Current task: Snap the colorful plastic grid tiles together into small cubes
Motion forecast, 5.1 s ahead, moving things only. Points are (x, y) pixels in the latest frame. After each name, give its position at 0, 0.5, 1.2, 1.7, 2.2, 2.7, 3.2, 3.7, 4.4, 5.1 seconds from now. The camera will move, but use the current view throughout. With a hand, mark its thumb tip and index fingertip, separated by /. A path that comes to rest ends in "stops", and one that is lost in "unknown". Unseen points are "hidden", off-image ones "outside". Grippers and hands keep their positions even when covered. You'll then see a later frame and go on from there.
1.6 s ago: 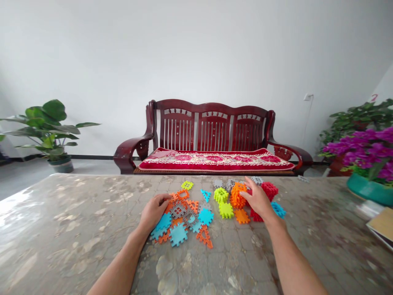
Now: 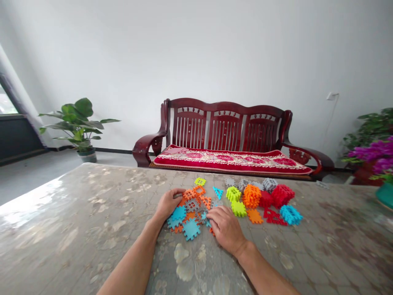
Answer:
bright blue square tile: (178, 215) (178, 215) (178, 215) (179, 213) (179, 210) (187, 201) (206, 213) (223, 206) (270, 234) (270, 234)
left hand: (180, 199)/(185, 193) (183, 196)/(184, 192) (183, 200)/(184, 199) (178, 223)/(188, 208) (173, 216)/(186, 209) (186, 208)/(192, 195) (203, 219)/(211, 198) (192, 189)/(189, 183) (174, 192)/(175, 188) (174, 193)/(176, 189)
right hand: (211, 220)/(205, 220) (216, 216)/(208, 211) (216, 217)/(210, 212) (212, 220)/(207, 219) (213, 219)/(207, 220) (215, 218)/(208, 210) (212, 220)/(206, 208) (229, 213)/(224, 205) (280, 220)/(273, 215) (276, 219)/(270, 213)

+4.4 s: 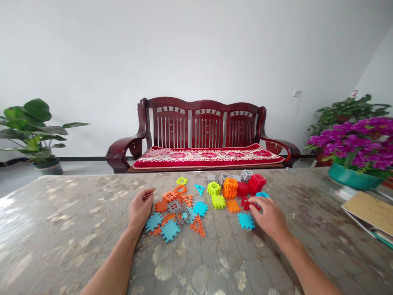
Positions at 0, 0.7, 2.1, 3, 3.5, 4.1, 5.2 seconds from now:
bright blue square tile: (246, 220) (246, 220) (246, 220) (251, 211) (253, 211) (253, 211) hidden
bright blue square tile: (200, 208) (200, 208) (200, 208) (200, 208) (200, 208) (198, 208) (228, 199)
left hand: (152, 195)/(154, 191) (153, 196)/(155, 192) (153, 197)/(156, 192) (154, 198)/(156, 193) (157, 199)/(160, 196) stops
right hand: (253, 207)/(248, 203) (251, 206)/(246, 201) (250, 202)/(245, 197) (255, 216)/(248, 214) (232, 228)/(222, 226) (199, 214)/(196, 202) (234, 206)/(228, 188)

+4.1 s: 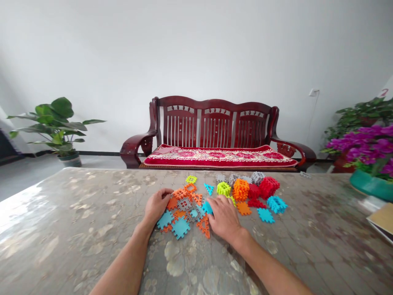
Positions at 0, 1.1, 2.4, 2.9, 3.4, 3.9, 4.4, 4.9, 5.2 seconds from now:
bright blue square tile: (208, 207) (239, 201) (266, 214) stops
lime green grid tile: (191, 179) (191, 179) (191, 179) (191, 179) (191, 179) (191, 179) (195, 179) (198, 183) (196, 185)
pale blue square tile: (181, 228) (181, 228) (181, 228) (181, 228) (197, 234) (205, 242) stops
pale blue square tile: (165, 220) (165, 220) (165, 220) (165, 220) (181, 227) (186, 234) stops
gray window grid tile: (184, 204) (184, 204) (184, 204) (184, 204) (193, 208) (203, 215) stops
left hand: (170, 196)/(173, 194) (170, 196)/(173, 194) (172, 195)/(174, 193) (179, 195)/(180, 188) (192, 200)/(194, 192) (189, 194)/(190, 189) (197, 184)/(196, 177) (213, 193)/(212, 185) (214, 202)/(214, 189)
right hand: (209, 214)/(207, 201) (246, 208)/(240, 189) (246, 220)/(234, 213) (213, 219)/(200, 211) (225, 206)/(218, 198) (234, 200)/(228, 195) (237, 198)/(232, 193) stops

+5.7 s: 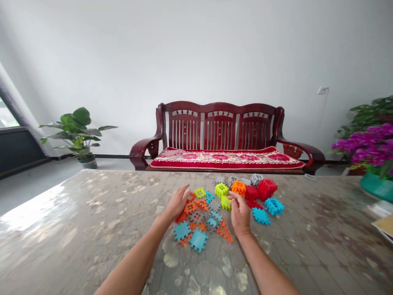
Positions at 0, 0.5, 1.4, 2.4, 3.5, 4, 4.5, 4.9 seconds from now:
left hand: (188, 191)/(190, 185) (183, 193)/(185, 187) (177, 203)/(181, 198) stops
right hand: (234, 199)/(229, 194) (233, 201)/(228, 196) (213, 214)/(206, 210) (223, 212)/(215, 206) (250, 207)/(244, 203) (246, 211)/(241, 210) (241, 215)/(239, 209) (243, 214)/(243, 206)

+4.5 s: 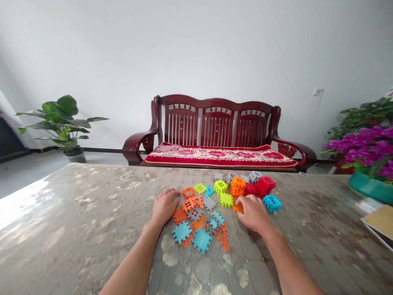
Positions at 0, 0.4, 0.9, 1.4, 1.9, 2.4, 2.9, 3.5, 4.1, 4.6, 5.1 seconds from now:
solid orange square tile: (238, 208) (241, 207) (245, 181) (241, 180) stops
left hand: (176, 199)/(180, 194) (175, 199)/(180, 194) (176, 199)/(180, 194) (175, 199)/(180, 194) (176, 199)/(180, 193) (176, 198)/(180, 193) (176, 198)/(180, 194) (188, 205)/(184, 203) (177, 197)/(180, 188) (184, 201)/(190, 195) (181, 201)/(183, 193)
right hand: (240, 211)/(238, 206) (243, 210)/(242, 203) (245, 184)/(246, 175) (242, 183)/(239, 175) (233, 207)/(233, 196) (231, 205)/(227, 198) (230, 204)/(225, 196) (228, 206)/(218, 203) (228, 208)/(218, 206) (227, 209)/(217, 207) (213, 207)/(205, 204)

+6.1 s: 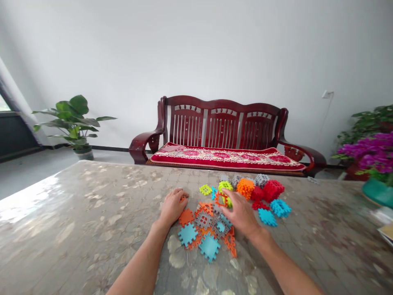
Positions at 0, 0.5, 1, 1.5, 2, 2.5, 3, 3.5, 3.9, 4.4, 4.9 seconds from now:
orange open frame tile: (222, 199) (244, 207) (243, 209) (246, 211) (244, 213) (246, 213) (244, 211) stops
pale blue square tile: (209, 247) (209, 247) (209, 247) (209, 247) (209, 247) (209, 247) (209, 247) (209, 247) (209, 247) (208, 242) (198, 215)
pale blue square tile: (188, 234) (188, 234) (188, 234) (188, 234) (188, 234) (188, 234) (188, 234) (188, 234) (188, 234) (188, 234) (180, 228)
gray window grid tile: (204, 220) (204, 220) (204, 220) (204, 220) (204, 220) (204, 220) (204, 220) (204, 220) (203, 217) (203, 217) (193, 204)
right hand: (224, 205)/(222, 190) (249, 214)/(243, 198) (247, 212)/(243, 205) (252, 205)/(250, 201) (248, 219)/(241, 209) (245, 219)/(242, 206) (240, 214)/(243, 206) (232, 221)/(231, 213) (222, 224)/(218, 216) (207, 261)/(205, 223) (194, 227)/(197, 202)

